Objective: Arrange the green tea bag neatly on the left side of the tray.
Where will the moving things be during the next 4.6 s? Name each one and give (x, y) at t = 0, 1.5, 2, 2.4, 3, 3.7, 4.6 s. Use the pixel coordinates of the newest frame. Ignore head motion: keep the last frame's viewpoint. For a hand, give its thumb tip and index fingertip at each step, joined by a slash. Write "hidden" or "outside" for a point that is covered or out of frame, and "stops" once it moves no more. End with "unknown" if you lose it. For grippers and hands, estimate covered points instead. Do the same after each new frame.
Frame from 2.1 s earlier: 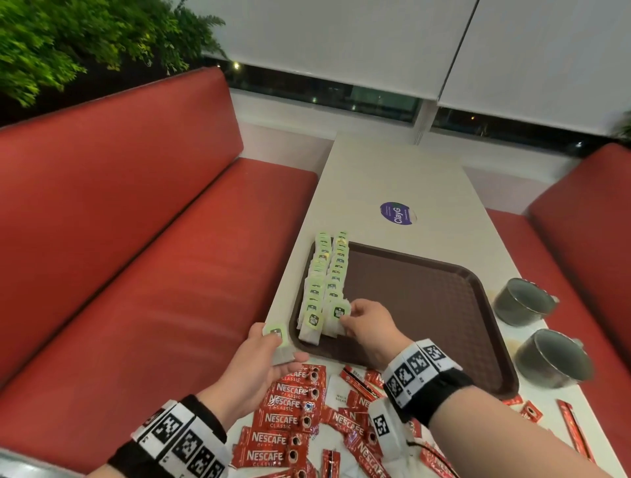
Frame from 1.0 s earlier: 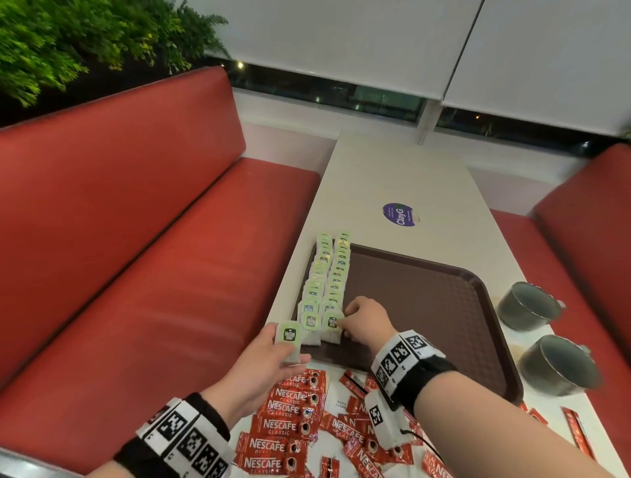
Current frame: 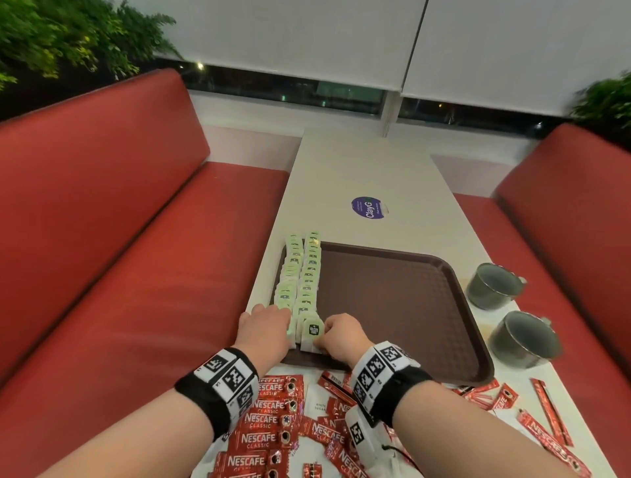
green tea bag: hidden outside outside (408, 430) (348, 441) (355, 402) (229, 360)
green tea bag: hidden hidden hidden hidden hidden (370, 395) (283, 334)
left hand: (286, 332)/(287, 323) outside/(491, 468) outside (405, 435)/(411, 428) (347, 442)/(354, 422) (363, 394)/(374, 389) (230, 353)/(240, 350)
right hand: (316, 339)/(322, 339) outside outside outside outside (384, 430)/(367, 417) (293, 338)/(296, 337)

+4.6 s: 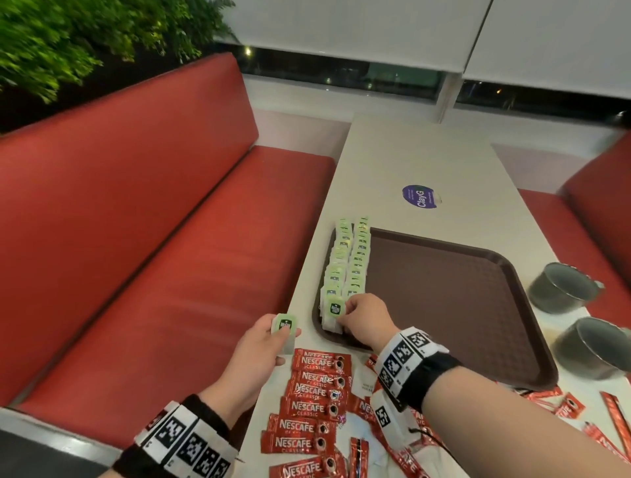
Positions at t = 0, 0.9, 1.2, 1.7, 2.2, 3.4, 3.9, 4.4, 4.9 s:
green tea bag: (285, 331) (344, 315) (339, 316) (333, 313) (342, 315) (338, 310) stops
left hand: (286, 324)/(295, 323) (321, 325)/(326, 312) (309, 325)/(313, 316) (304, 326)/(307, 316) (342, 310)/(350, 287) (331, 305)/(331, 289) (326, 314)/(328, 304) (320, 320)/(319, 308) (320, 315)/(323, 306)
right hand: (342, 318)/(346, 317) (344, 317)/(353, 320) (344, 321)/(345, 320) (340, 315)/(335, 304) (368, 318)/(374, 308) (376, 222)/(373, 241) (371, 209)/(363, 227) (382, 209)/(363, 231) (384, 220)/(368, 240)

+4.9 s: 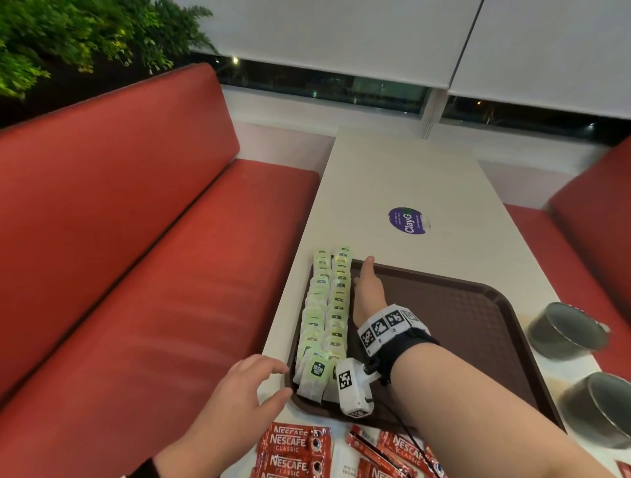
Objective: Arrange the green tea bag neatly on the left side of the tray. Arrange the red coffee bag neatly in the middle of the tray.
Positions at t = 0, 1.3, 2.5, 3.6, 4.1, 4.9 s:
left hand: (292, 387)/(294, 376) (272, 433)/(276, 424) (300, 235)/(299, 252) (306, 223)/(318, 240) (264, 212)/(277, 219) outside
right hand: (368, 257)/(352, 277) (322, 370)/(330, 346) (355, 290)/(365, 285) (365, 243)/(354, 257) (392, 248)/(384, 256) outside

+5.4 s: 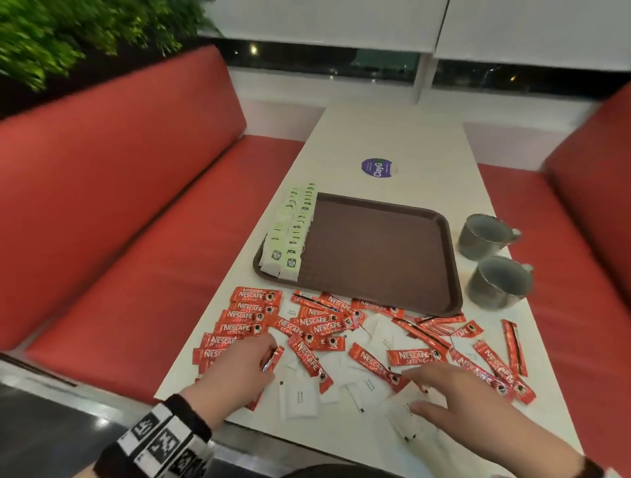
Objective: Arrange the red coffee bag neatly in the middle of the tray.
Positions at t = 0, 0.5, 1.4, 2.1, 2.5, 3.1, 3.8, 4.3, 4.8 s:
bunch of red coffee sachets: (269, 367) (232, 325) (267, 279) (250, 300) (273, 294) (277, 308) (313, 323) (335, 330) (321, 297)
red Nescafe coffee sachet: (375, 366) (375, 366) (375, 366) (375, 366) (375, 366) (373, 365) (359, 356) (359, 337) (349, 307)
left hand: (272, 369)/(279, 341) (250, 319)/(254, 314) (288, 272)/(296, 282) (272, 298)/(262, 316) (301, 301)/(293, 304) (303, 306)/(291, 313) (340, 331)/(328, 332) (361, 337)/(349, 337) (345, 300)/(333, 311)
right hand: (403, 404)/(389, 370) (297, 346)/(309, 334) (289, 306)/(303, 313) (325, 332)/(320, 328) (292, 312)/(297, 312) (379, 365)/(382, 359) (379, 348)/(375, 355) (378, 348)/(379, 348) (349, 315)/(351, 319)

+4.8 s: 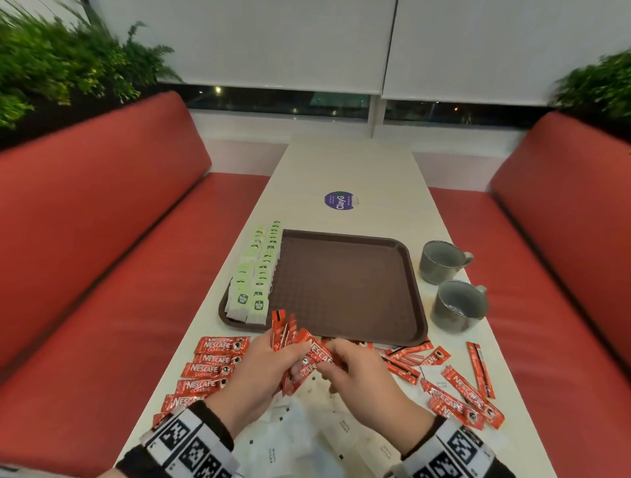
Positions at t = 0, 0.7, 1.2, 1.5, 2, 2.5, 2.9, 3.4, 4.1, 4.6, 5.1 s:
bunch of red coffee sachets: (285, 345) (228, 306) hidden hidden hidden (227, 271) (219, 287) (209, 301) (216, 294) (232, 281) (214, 292)
red Nescafe coffee sachet: (317, 349) (264, 288) (286, 262) (294, 252) (303, 241) stops
red Nescafe coffee sachet: hidden hidden hidden hidden hidden (239, 259) (299, 234) (297, 240) (299, 241) (290, 232) (290, 232)
red Nescafe coffee sachet: hidden hidden hidden hidden hidden hidden (224, 293) (216, 305) (224, 296) (243, 290) (302, 244)
left hand: (311, 343)/(299, 358) (254, 314)/(254, 326) unknown
right hand: (316, 359)/(318, 364) (294, 294)/(292, 297) unknown

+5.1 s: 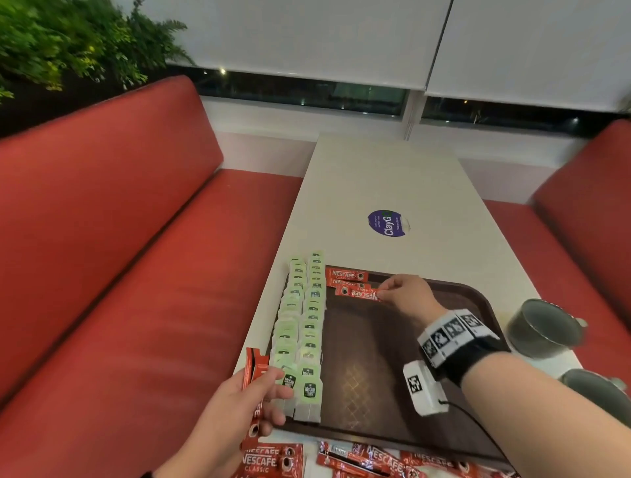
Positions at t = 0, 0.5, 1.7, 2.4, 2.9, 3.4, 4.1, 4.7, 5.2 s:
bunch of red coffee sachets: (255, 384) (243, 390) (290, 333) (243, 374) (239, 378) (236, 379) (253, 381) (282, 386) (291, 393)
red Nescafe coffee sachet: hidden hidden (319, 332) (341, 285) (342, 285) (342, 278) (346, 285) (351, 295) (351, 295)
red Nescafe coffee sachet: hidden hidden hidden hidden hidden hidden (260, 382) (310, 378) (326, 409)
left hand: (277, 371)/(283, 378) (267, 381)/(272, 390) (322, 338)/(322, 351) (270, 383)/(273, 380) (268, 387)/(269, 383) (264, 392)/(266, 385) (268, 370)/(290, 358) (310, 392)/(318, 388) (325, 409)/(319, 409)
right hand: (378, 296)/(378, 295) (365, 286)/(370, 281) (336, 343)/(339, 347) (353, 282)/(355, 282) (351, 285)/(355, 277) (354, 273)/(353, 271) (301, 305)/(300, 299) (322, 357)/(326, 352) (335, 431)/(346, 436)

